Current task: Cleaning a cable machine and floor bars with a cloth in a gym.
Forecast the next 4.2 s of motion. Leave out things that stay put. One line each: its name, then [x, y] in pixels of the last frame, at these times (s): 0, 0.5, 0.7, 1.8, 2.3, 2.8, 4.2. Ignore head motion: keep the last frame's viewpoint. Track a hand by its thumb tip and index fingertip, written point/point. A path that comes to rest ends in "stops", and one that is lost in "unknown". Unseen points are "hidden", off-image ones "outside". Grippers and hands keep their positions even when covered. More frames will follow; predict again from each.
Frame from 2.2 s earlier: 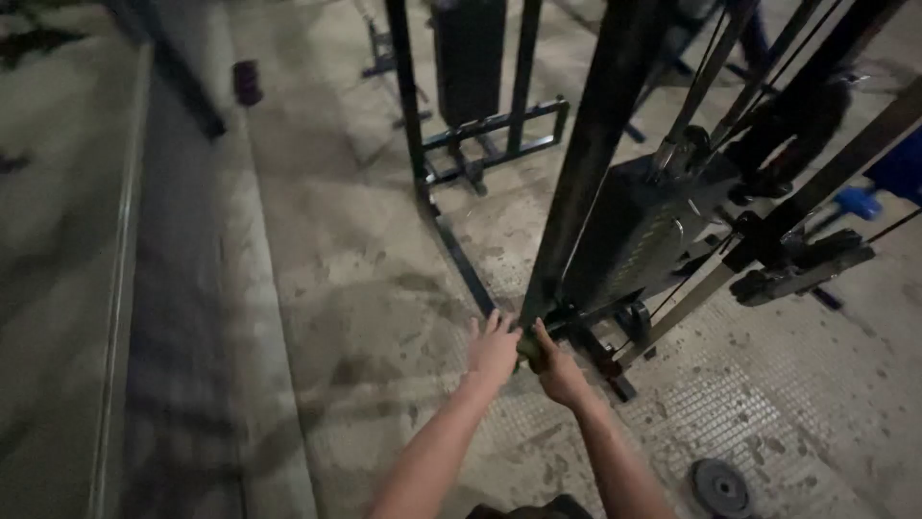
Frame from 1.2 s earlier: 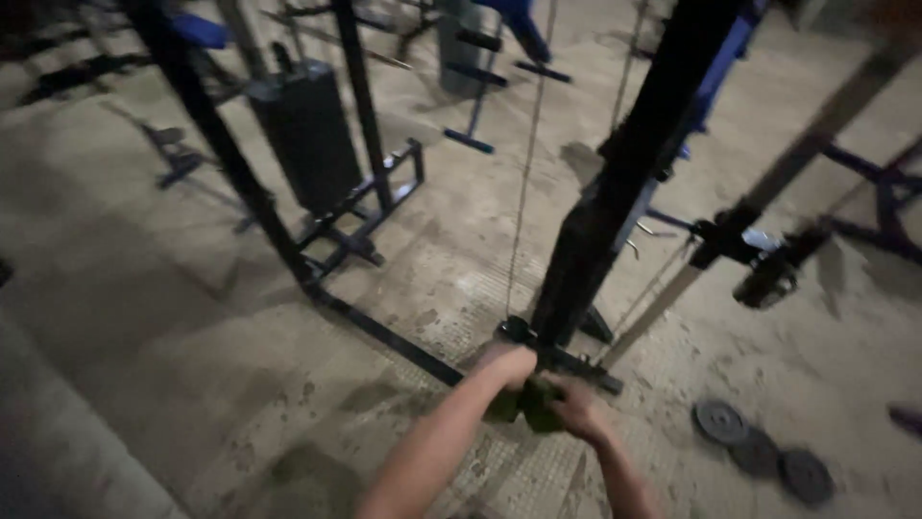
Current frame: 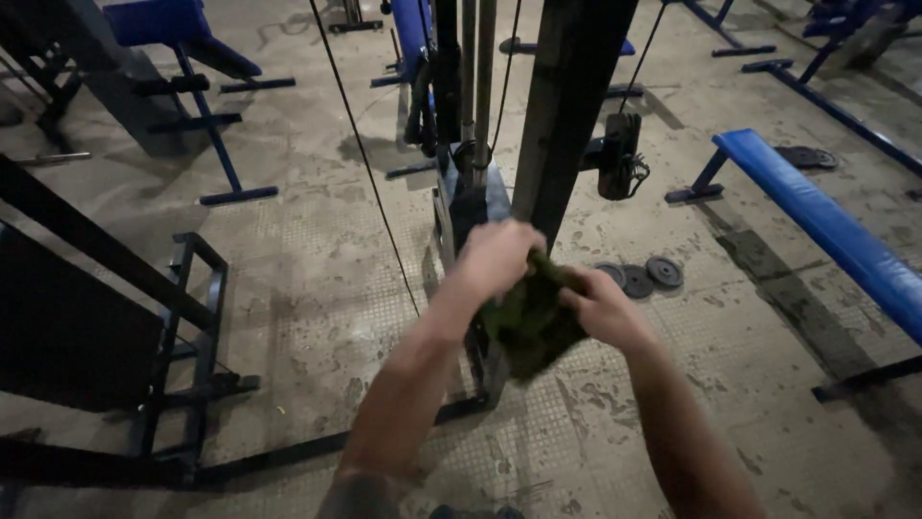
green cloth: [536, 317] [560, 181] [559, 196] [565, 186] [552, 156] [556, 150] [549, 73]
left hand: [520, 262]/[535, 258] [512, 210]/[533, 188] [523, 236]/[530, 196] [516, 230]/[529, 194] [524, 209]/[531, 168] [534, 214]/[528, 171] [535, 144]/[535, 98]
right hand: [558, 297]/[545, 275] [520, 237]/[545, 197] [529, 234]/[543, 201] [515, 215]/[543, 188] [508, 199]/[533, 165] [514, 187]/[541, 156] [513, 70]/[556, 24]

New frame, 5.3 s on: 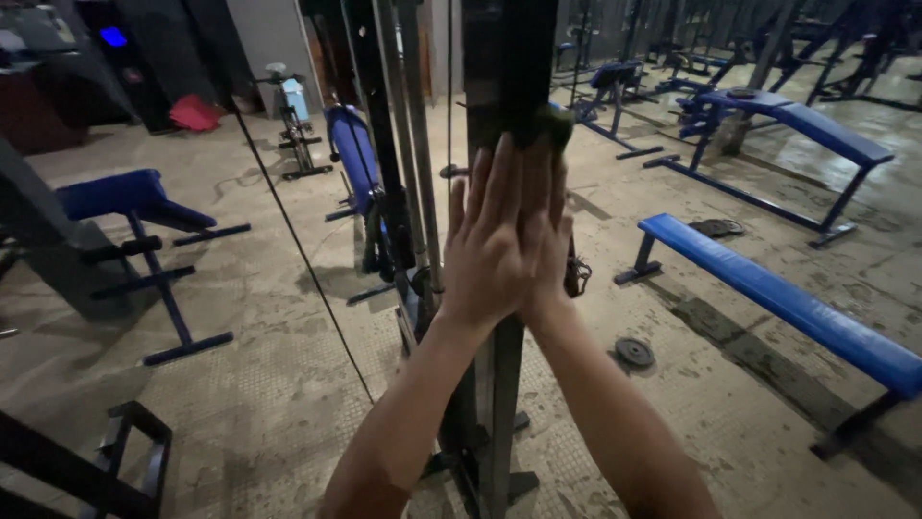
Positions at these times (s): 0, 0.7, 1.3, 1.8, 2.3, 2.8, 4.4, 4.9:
green cloth: [533, 133] [536, 123] [546, 161] [549, 171] hidden hidden hidden [518, 316]
left hand: [539, 218]/[524, 160] [529, 201]/[523, 141] [556, 250]/[534, 190] [552, 250]/[538, 201] [549, 264]/[526, 210] [531, 302]/[507, 260] unknown
right hand: [495, 203]/[519, 155] [493, 189]/[524, 142] [518, 232]/[539, 184] [499, 228]/[534, 187] [511, 235]/[542, 211] [494, 277]/[516, 266] unknown

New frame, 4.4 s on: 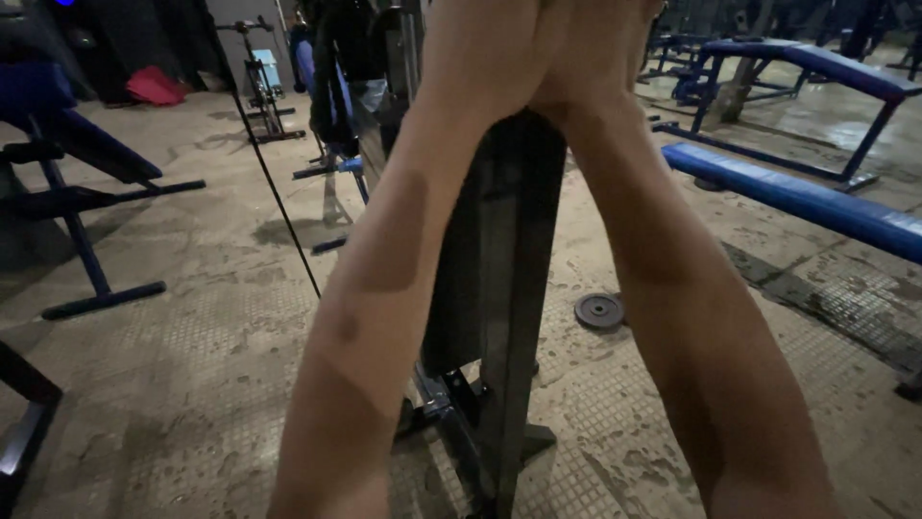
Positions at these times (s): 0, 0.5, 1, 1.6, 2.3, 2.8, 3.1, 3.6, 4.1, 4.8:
green cloth: hidden [546, 49] hidden hidden outside outside outside [521, 60] [531, 29] [522, 161]

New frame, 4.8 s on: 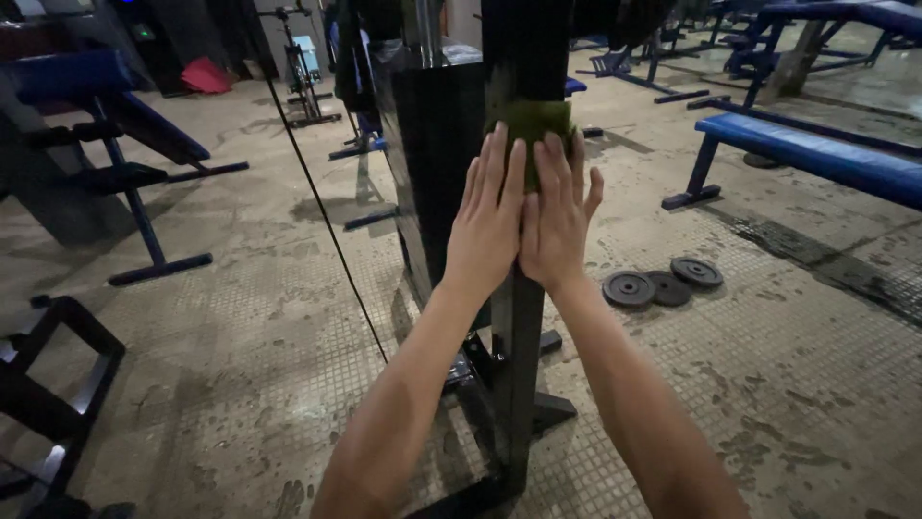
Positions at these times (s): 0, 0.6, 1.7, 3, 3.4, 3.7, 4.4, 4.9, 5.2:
green cloth: [532, 130] [548, 160] [540, 252] [560, 243] [554, 286] [558, 259] [534, 274] [537, 315] [547, 350]
left hand: [521, 200]/[516, 148] [537, 229]/[534, 182] [527, 305]/[529, 265] [546, 305]/[553, 264] [537, 340]/[542, 299] [537, 318]/[546, 278] [525, 332]/[523, 295] [523, 373]/[526, 335] [520, 398]/[529, 364]
right hand: [534, 196]/[541, 146] [536, 223]/[555, 179] [539, 299]/[544, 261] [553, 296]/[563, 259] [550, 322]/[558, 292] [551, 311]/[556, 275] [534, 322]/[541, 286] [539, 359]/[548, 326] [541, 388]/[548, 358]

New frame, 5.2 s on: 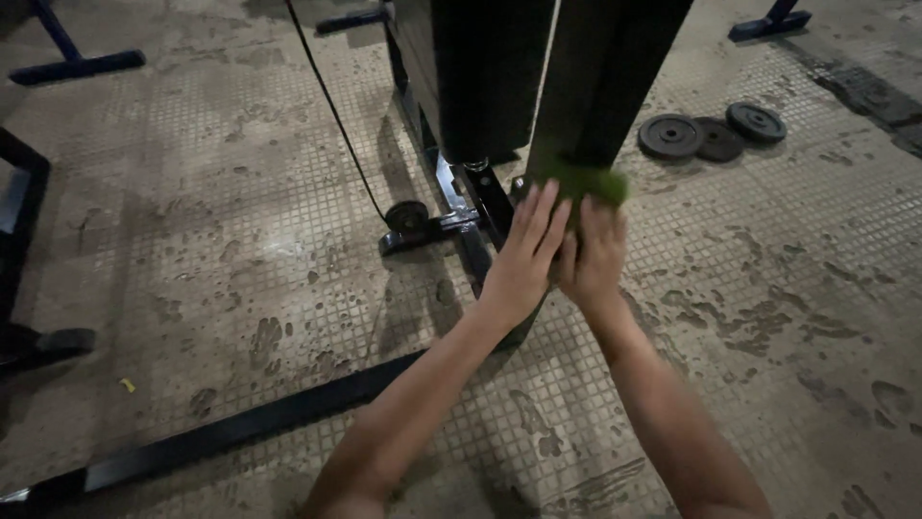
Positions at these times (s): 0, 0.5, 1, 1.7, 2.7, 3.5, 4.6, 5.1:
green cloth: [583, 187] [551, 221] [576, 217] [586, 184] [578, 204] [600, 184] [581, 212] [605, 191]
left hand: [540, 242]/[563, 202] [524, 265]/[534, 228] [545, 266]/[557, 231] [562, 239]/[583, 200] [556, 243]/[560, 204] [574, 241]/[583, 205] [566, 252]/[569, 217] [571, 224]/[586, 165]
right hand: [567, 233]/[581, 198] [537, 253]/[550, 224] [563, 254]/[579, 223] [563, 238]/[592, 200] [562, 238]/[585, 203] [565, 230]/[597, 201] [559, 245]/[585, 218] [578, 252]/[580, 239]

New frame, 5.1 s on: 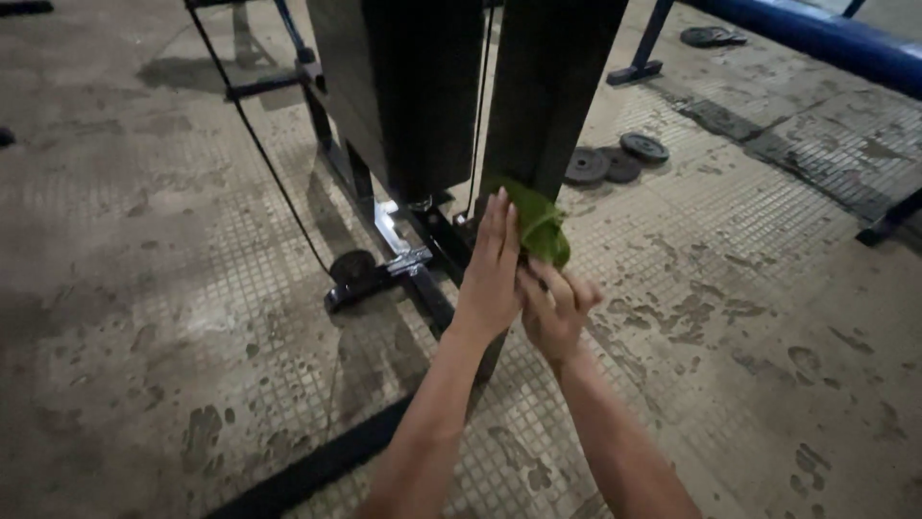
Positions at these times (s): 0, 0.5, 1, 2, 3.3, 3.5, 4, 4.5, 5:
green cloth: [534, 223] [535, 192] [587, 83] hidden hidden hidden hidden hidden hidden
left hand: [511, 257]/[514, 204] [518, 246]/[523, 196] [556, 149]/[555, 83] unknown
right hand: [523, 281]/[522, 268] [515, 262]/[519, 227] [551, 161]/[561, 95] unknown

